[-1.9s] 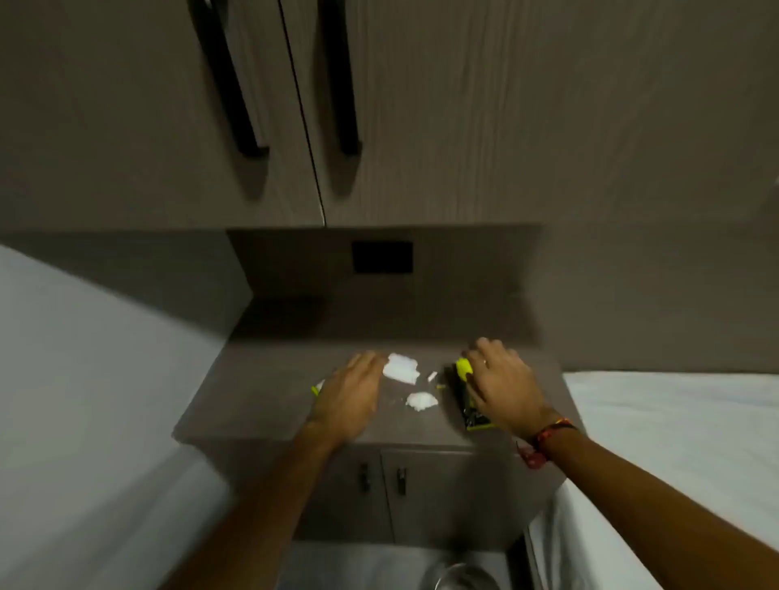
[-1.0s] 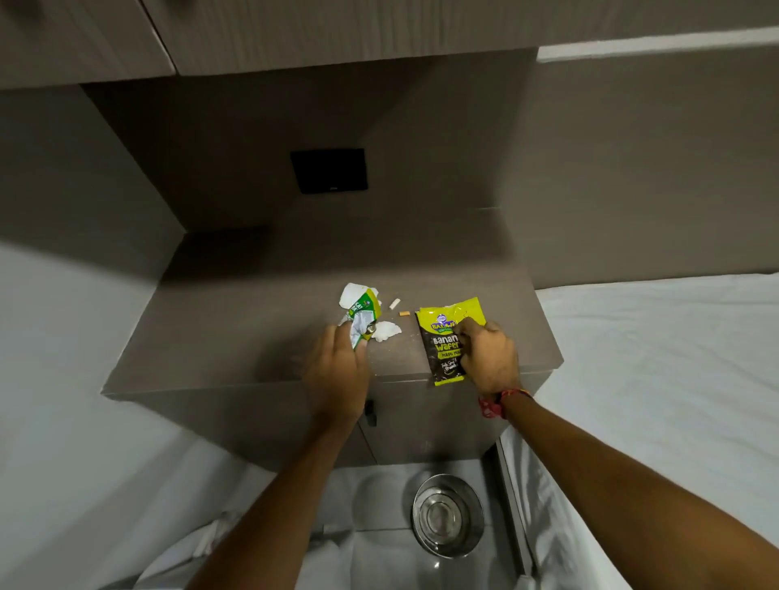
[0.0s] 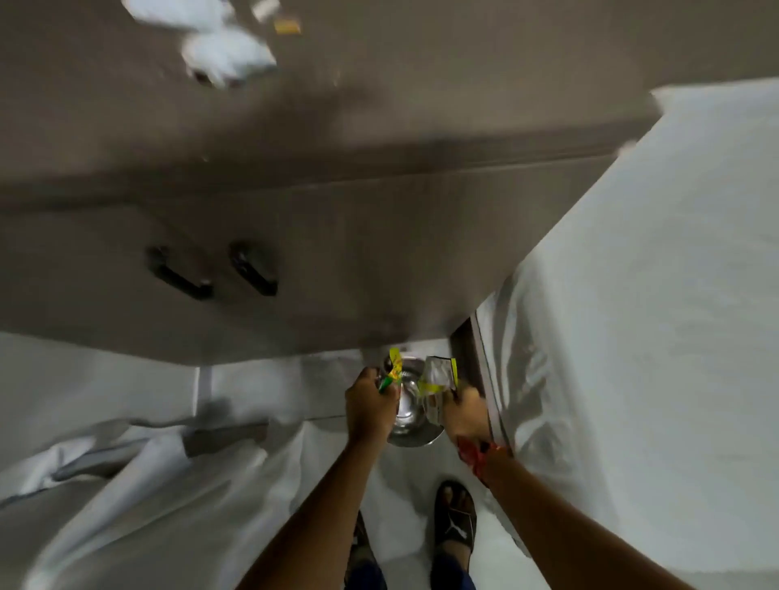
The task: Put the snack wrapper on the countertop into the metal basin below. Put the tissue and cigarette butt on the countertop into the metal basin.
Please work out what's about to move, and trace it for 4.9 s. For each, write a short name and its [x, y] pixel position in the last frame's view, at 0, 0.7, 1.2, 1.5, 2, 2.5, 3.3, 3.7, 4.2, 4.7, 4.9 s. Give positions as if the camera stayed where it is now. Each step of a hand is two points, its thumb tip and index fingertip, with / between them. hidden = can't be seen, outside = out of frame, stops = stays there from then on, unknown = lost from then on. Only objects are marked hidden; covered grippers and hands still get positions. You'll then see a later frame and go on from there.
yellow and brown banana wafer packet: [438, 375] [389, 401] stops
green and white snack wrapper: [391, 370] [379, 386] [371, 398] [371, 398] [371, 398] [371, 398] [371, 398] [371, 398] [371, 398] [371, 398] hidden
larger white tissue: [178, 11] [178, 11] outside outside [372, 355] hidden hidden hidden hidden hidden hidden
smaller crumpled white tissue: [226, 56] [226, 56] [195, 34] outside [397, 367] hidden hidden hidden hidden hidden hidden
white cigarette butt: [265, 8] [265, 8] [265, 8] [265, 8] [265, 8] [266, 2] outside outside hidden hidden hidden
left hand: [394, 387]/[388, 383] [357, 323]/[361, 307] outside outside [366, 352]/[370, 361] [378, 405]/[375, 390] outside outside [387, 406]/[387, 411] [352, 418]/[347, 406] [233, 424]/[223, 394]
right hand: [445, 388]/[447, 393] [397, 324]/[385, 316] outside outside [400, 369]/[399, 370] [439, 402]/[433, 388] outside outside [420, 388]/[418, 390] [411, 418]/[403, 403] [304, 438]/[282, 412]

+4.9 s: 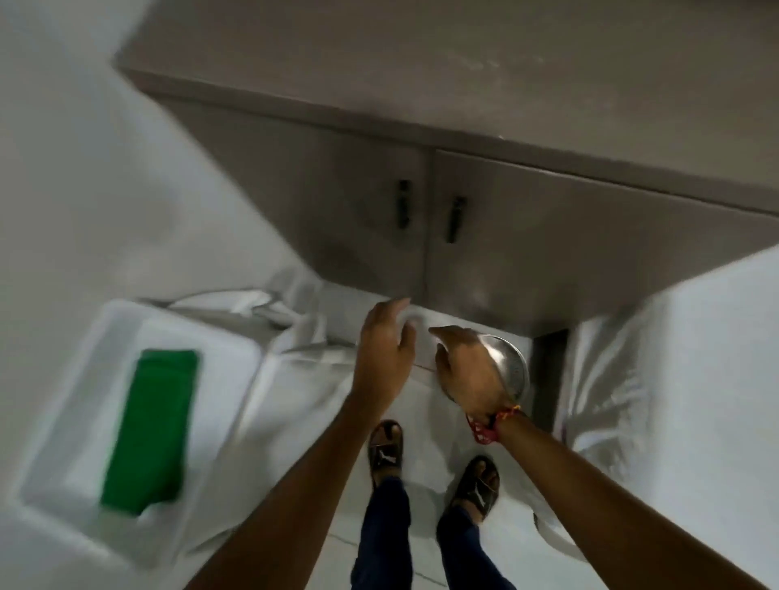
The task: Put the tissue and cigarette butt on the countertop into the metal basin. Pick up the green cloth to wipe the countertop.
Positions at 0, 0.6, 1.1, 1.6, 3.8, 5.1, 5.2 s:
folded green cloth: [152, 429] [135, 424] [152, 313] [437, 344] hidden [450, 282] [413, 323]
round metal basin: [493, 369] [493, 369] [493, 369] [492, 370] hidden [518, 354] [507, 360]
left hand: [409, 320]/[405, 299] [177, 444]/[128, 424] [129, 354]/[112, 316] [424, 327]/[431, 322] unknown
right hand: [444, 351]/[432, 328] [216, 422]/[178, 400] [318, 378]/[292, 342] [473, 399]/[477, 414] unknown

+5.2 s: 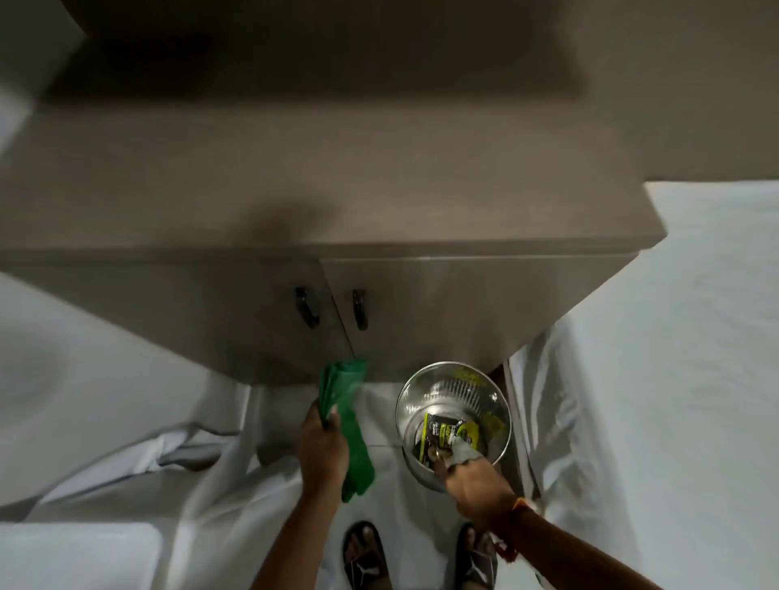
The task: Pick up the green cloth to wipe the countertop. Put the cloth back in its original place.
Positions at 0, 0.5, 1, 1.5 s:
folded green cloth: [347, 420] [332, 473] [332, 367] outside
round metal basin: [453, 423] [430, 430] [423, 435] [423, 435]
left hand: [329, 410]/[328, 408] [335, 476]/[338, 479] [339, 408]/[337, 393] outside
right hand: [451, 468]/[439, 453] [427, 467]/[428, 466] [316, 375]/[323, 381] outside

